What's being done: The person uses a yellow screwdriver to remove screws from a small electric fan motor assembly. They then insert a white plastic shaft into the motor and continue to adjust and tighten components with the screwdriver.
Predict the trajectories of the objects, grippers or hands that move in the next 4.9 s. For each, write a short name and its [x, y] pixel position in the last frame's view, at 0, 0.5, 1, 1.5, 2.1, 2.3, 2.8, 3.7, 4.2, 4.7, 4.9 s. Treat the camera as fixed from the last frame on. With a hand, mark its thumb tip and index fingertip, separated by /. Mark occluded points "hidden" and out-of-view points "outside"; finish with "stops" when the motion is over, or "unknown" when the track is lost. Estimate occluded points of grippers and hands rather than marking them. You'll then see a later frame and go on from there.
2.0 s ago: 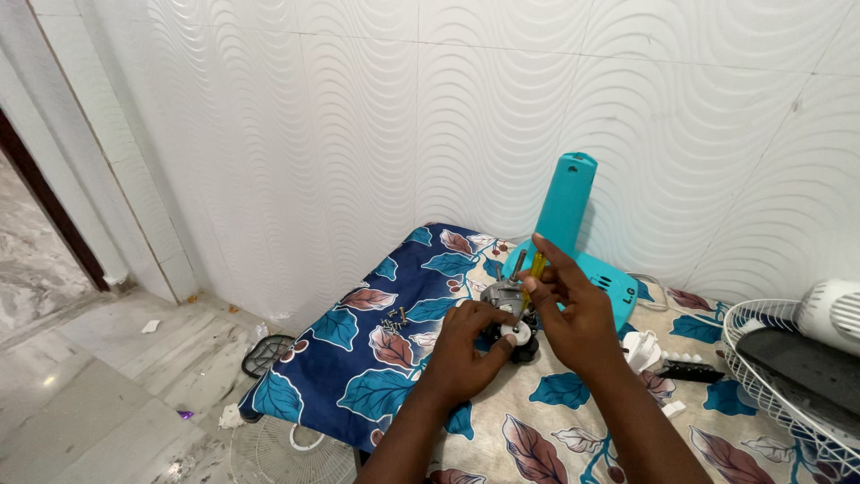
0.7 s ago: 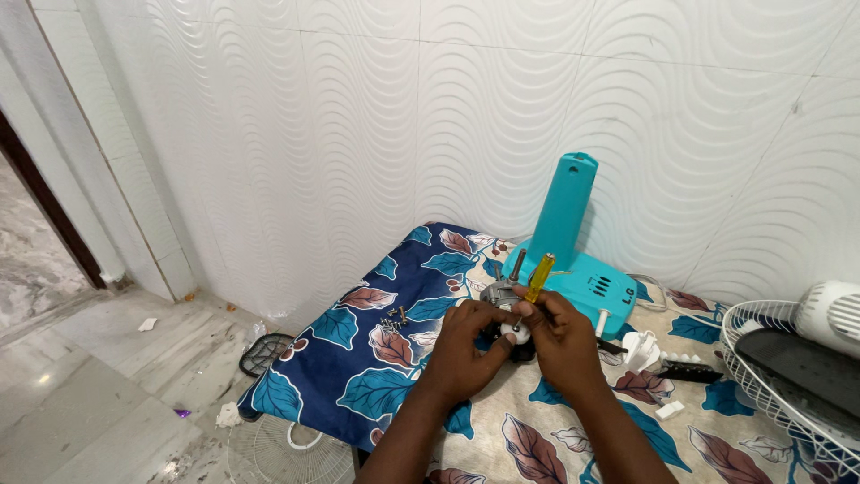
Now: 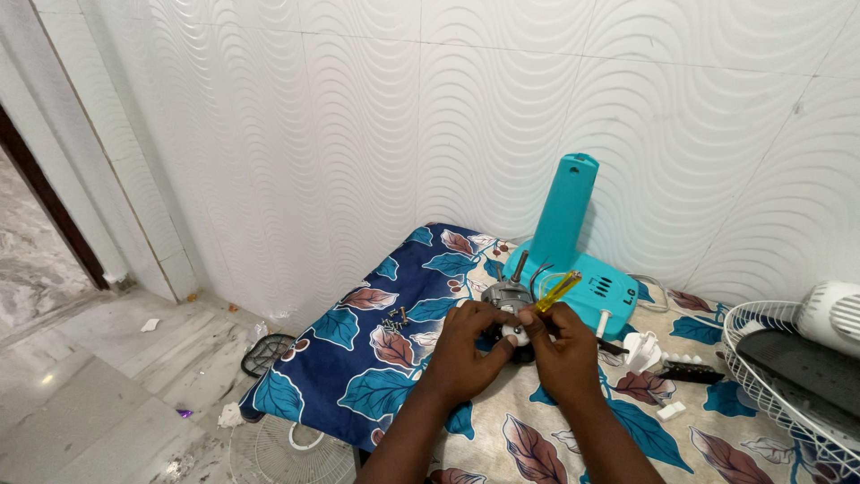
yellow screwdriver: [550, 298] [568, 295] [578, 303] [574, 305] [576, 306] [560, 309] [553, 322] [538, 323] stops
fan motor assembly: [509, 313] [511, 315] [508, 315] [502, 314] [503, 310] [492, 301] [490, 296] [483, 297] stops
left hand: [512, 345]/[510, 321] [513, 346]/[515, 325] [529, 370]/[503, 311] [526, 363]/[479, 289] [512, 352]/[482, 284] [492, 343]/[475, 280] [479, 339]/[482, 285] [480, 323]/[467, 287] [476, 326]/[461, 295] stops
right hand: [523, 318]/[527, 320] [537, 303]/[534, 311] [540, 307]/[568, 287] [538, 306]/[550, 300] [553, 304]/[548, 306] [537, 310]/[535, 311] [542, 314]/[531, 310] [536, 317]/[534, 317] stops

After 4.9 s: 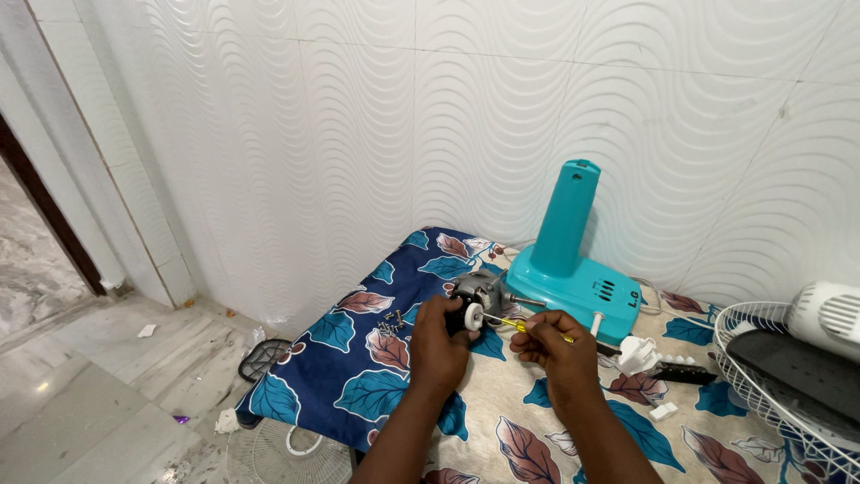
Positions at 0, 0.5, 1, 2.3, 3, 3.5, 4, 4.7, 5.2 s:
yellow screwdriver: [531, 328] [532, 330] [519, 339] stops
right hand: [535, 323]/[530, 324] [537, 323]/[530, 325] [511, 336]/[517, 332] [508, 335]/[513, 336] [504, 339]/[515, 333] [505, 338]/[518, 335] [504, 345]/[517, 340] [497, 344]/[510, 333] [503, 338]/[512, 344]

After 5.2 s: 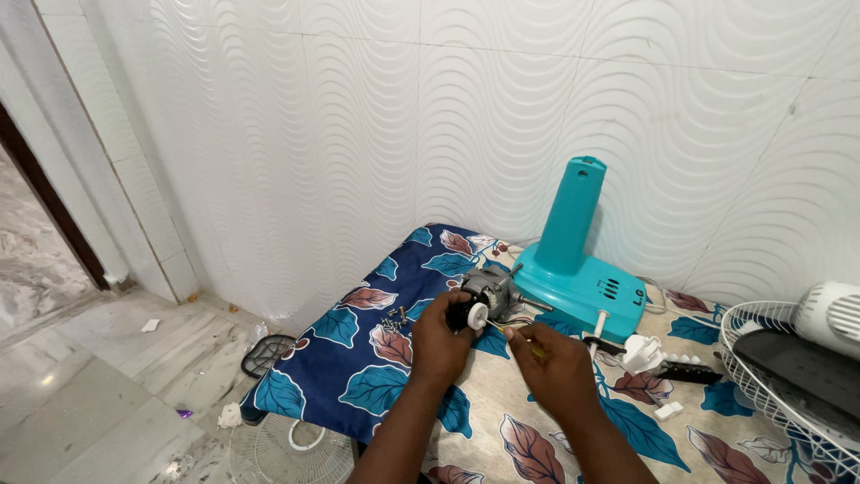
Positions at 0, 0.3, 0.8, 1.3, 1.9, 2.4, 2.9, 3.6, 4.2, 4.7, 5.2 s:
yellow screwdriver: [520, 339] [519, 338] [521, 336] [521, 335] [518, 337] [518, 338] [516, 329] [555, 316] [559, 312] [550, 311] [546, 312]
left hand: [478, 328]/[468, 295] [479, 328]/[464, 296] [478, 332]/[474, 301] [485, 335]/[482, 300] [475, 335]/[483, 303] [473, 334]/[482, 303] [485, 330]/[461, 289] [484, 326]/[476, 298] [487, 334]/[486, 304] [488, 334]/[493, 309] [487, 332]/[489, 311]
right hand: [507, 336]/[516, 342] [504, 343]/[516, 333] [505, 339]/[517, 328] [506, 338]/[515, 327] [502, 335]/[513, 339] [510, 331]/[517, 347] [524, 325]/[534, 346] [542, 311]/[552, 335] [526, 318]/[551, 331] [514, 332]/[542, 326] [515, 336]/[538, 297]

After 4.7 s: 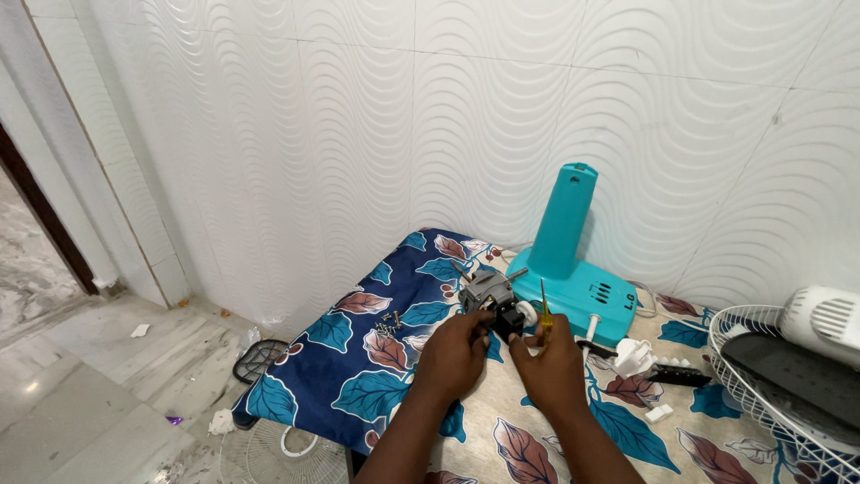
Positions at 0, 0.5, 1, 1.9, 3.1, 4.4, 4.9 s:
yellow screwdriver: [546, 316] [542, 317] [553, 315] [564, 316] [559, 312] [548, 323] [553, 320]
left hand: [484, 339]/[489, 314] [483, 336]/[485, 315] [482, 332]/[481, 311] [487, 341]/[478, 290] [485, 341]/[477, 320] [490, 328]/[469, 308] [498, 316]/[472, 285]
right hand: [510, 337]/[538, 330] [511, 340]/[534, 302] [507, 334]/[542, 326] [532, 331]/[554, 327] [527, 322]/[549, 333] [524, 314]/[534, 322] [533, 312]/[533, 331]

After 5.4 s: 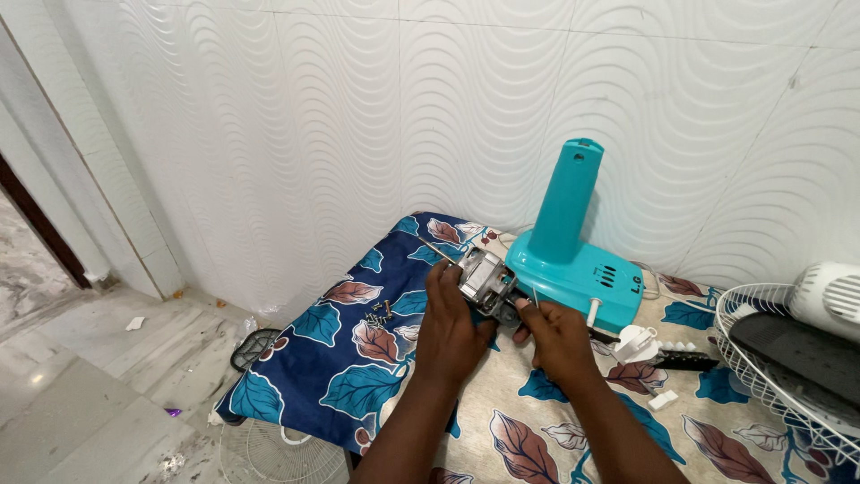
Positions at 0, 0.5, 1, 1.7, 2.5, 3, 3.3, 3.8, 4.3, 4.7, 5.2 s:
yellow screwdriver: [537, 304] [538, 302] [538, 301] [539, 331] [553, 364] stops
fan motor assembly: [489, 285] [491, 288] [497, 294] [495, 295] [499, 296] [496, 295] [496, 296] [498, 299] [499, 305] [490, 308] [498, 310]
white plastic shaft with black cover: [591, 319] [591, 319] [591, 319] [591, 319] [591, 319] [593, 325] [594, 323] [594, 316] [568, 300] [557, 298] [531, 298]
left hand: [493, 322]/[456, 263] [490, 321]/[456, 268] [488, 325]/[472, 270] [486, 323]/[468, 274] [486, 330]/[469, 264] [487, 327]/[466, 264] [486, 329]/[466, 263] [493, 335]/[467, 262] [496, 331]/[463, 267] [485, 298]/[456, 273] [493, 302]/[489, 264]
right hand: [521, 303]/[514, 327] [539, 292]/[529, 336] [527, 302]/[526, 329] [534, 325]/[533, 308] [583, 313]/[587, 304] [579, 328]/[614, 323] [577, 333]/[604, 330] [575, 318]/[592, 310] [560, 308]/[566, 298] [555, 310]/[559, 303] [534, 321]/[540, 309]

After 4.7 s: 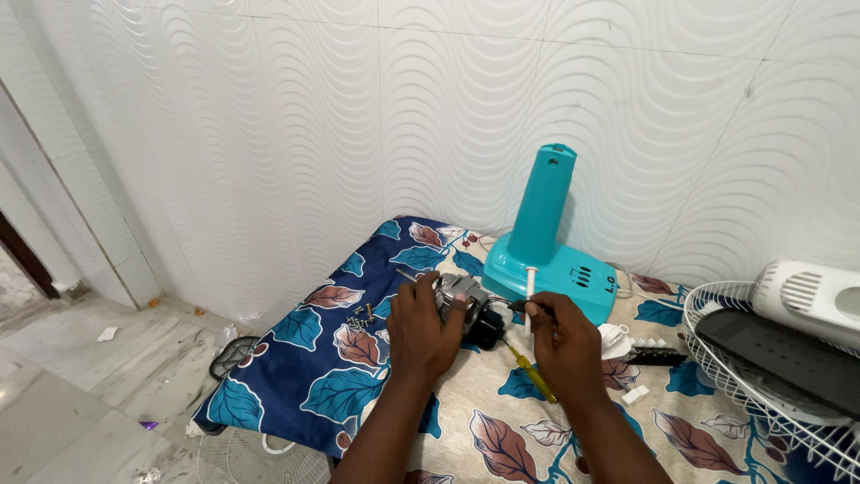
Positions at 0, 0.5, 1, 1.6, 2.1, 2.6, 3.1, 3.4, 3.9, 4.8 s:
white plastic shaft with black cover: [529, 297] [505, 297] [490, 300] [471, 287] [492, 303] [471, 304] [506, 306] [515, 305] [502, 307] [518, 302]
left hand: [462, 299]/[434, 274] [469, 302]/[464, 265] [483, 318]/[490, 281] [464, 305]/[456, 280] [476, 318]/[476, 289] [479, 334]/[492, 303] [482, 313]/[466, 277] [488, 307]/[439, 272] [482, 334]/[438, 263] [476, 309]/[439, 264]
right hand: [529, 309]/[533, 301] [508, 319]/[514, 308] [496, 330]/[510, 305] [482, 354]/[491, 298] [477, 355]/[501, 287] [482, 350]/[492, 286] [502, 327]/[506, 295] [514, 323]/[514, 297] [489, 354]/[503, 288] [485, 340]/[511, 297]

